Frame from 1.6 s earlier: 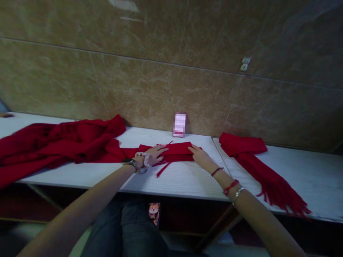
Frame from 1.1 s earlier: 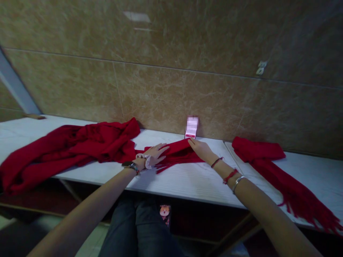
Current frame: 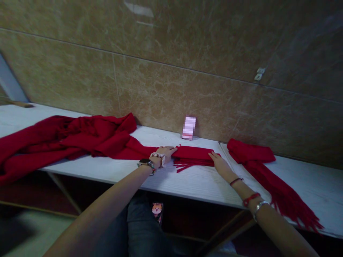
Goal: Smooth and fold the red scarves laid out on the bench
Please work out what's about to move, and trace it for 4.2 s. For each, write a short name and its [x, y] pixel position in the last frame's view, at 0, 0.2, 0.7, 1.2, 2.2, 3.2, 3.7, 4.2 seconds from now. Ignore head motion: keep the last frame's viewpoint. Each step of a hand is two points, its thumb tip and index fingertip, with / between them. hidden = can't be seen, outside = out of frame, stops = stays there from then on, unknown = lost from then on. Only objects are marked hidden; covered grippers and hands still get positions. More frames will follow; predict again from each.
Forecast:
red fringed scarf: [180, 153] [181, 154] [183, 149] [184, 154] [181, 154] [183, 152] [183, 151] [171, 151]
left hand: [172, 153]/[180, 147] [176, 155]/[182, 149] [175, 154]/[181, 149] [178, 152]/[182, 150] [171, 157]/[179, 150] [173, 158]/[181, 151] [178, 158]/[183, 151] [188, 155]/[190, 150]
right hand: [217, 159]/[207, 152] [212, 158]/[202, 151] [211, 151]/[200, 142] [211, 155]/[203, 149] [213, 164]/[204, 158] [212, 156]/[203, 148] [212, 156]/[204, 148] [201, 151]/[198, 147]

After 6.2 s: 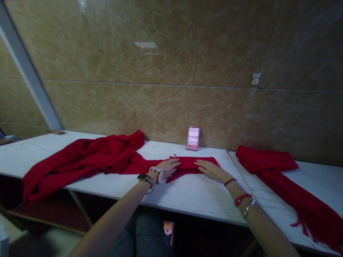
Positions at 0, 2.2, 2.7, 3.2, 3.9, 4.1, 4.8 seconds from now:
red fringed scarf: [181, 165] [172, 167] [172, 168] [169, 167] [178, 167] [178, 166] [175, 167]
left hand: [174, 169]/[180, 164] [161, 156]/[167, 153] [157, 168]/[163, 158] [145, 163]/[155, 157] [170, 169]/[178, 164] [167, 165]/[176, 161] [167, 166]/[170, 165]

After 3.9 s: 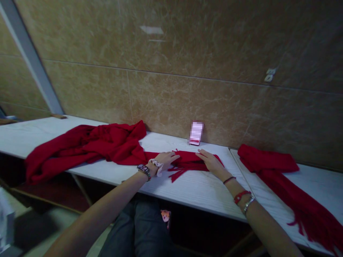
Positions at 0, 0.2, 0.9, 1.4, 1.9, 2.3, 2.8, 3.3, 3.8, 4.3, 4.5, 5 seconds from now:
red fringed scarf: [180, 160] [180, 159] [176, 159] [181, 158] [181, 157] [181, 158] [188, 162] [193, 161] stops
left hand: [171, 161]/[179, 157] [169, 157]/[178, 154] [168, 158]/[171, 157] [173, 156]/[180, 152] [170, 156]/[179, 154] [167, 160]/[180, 156] [187, 159]/[188, 157] [190, 162]/[190, 155] stops
right hand: [204, 159]/[195, 155] [205, 161]/[194, 157] [203, 164]/[193, 161] [201, 165]/[193, 159] [202, 165]/[193, 159] [203, 165]/[194, 159] [203, 159]/[200, 153] [220, 159]/[217, 154] [204, 162]/[200, 156] [208, 156]/[204, 150] [202, 162]/[199, 156] [205, 158]/[202, 151]

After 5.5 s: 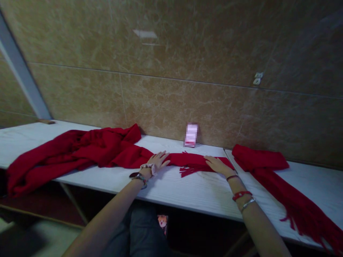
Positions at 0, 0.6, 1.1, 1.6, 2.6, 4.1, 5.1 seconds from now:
red fringed scarf: [181, 160] [177, 160] [178, 163] [166, 164] [165, 164] [181, 163] [184, 160]
left hand: [168, 162]/[169, 155] [156, 163]/[159, 160] [142, 159]/[145, 151] [133, 161]/[133, 155] [137, 161]/[141, 161] [172, 170]/[177, 165] [179, 161]/[182, 158]
right hand: [206, 162]/[202, 158] [188, 168]/[184, 163] [196, 165]/[195, 167] [174, 164]/[172, 158] [178, 166]/[170, 165] [198, 167]/[188, 163] [196, 163]/[191, 159]

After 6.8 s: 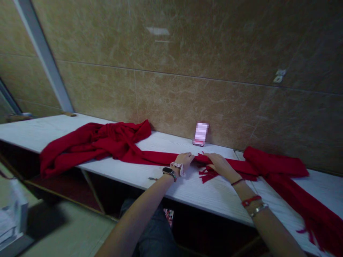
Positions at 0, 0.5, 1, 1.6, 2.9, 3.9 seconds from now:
right hand: [209, 163]/[203, 155] [212, 160]/[207, 158] [213, 166]/[209, 167] [209, 159]/[205, 154] [222, 159]/[218, 152] [204, 163]/[201, 157]

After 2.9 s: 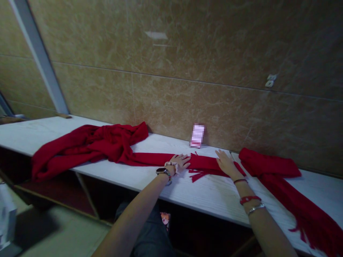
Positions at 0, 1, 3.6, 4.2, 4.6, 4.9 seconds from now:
red fringed scarf: [194, 162] [193, 163] [167, 160] stops
left hand: [189, 164]/[190, 159] [188, 164]/[189, 159] [121, 146]/[125, 144] [131, 160]/[142, 154] [143, 160]/[149, 154] [146, 161]/[150, 158]
right hand: [218, 161]/[215, 153] [201, 165]/[198, 158] [185, 165]/[174, 162] [184, 165]/[175, 162] [183, 164]/[175, 161] [180, 168]/[174, 163]

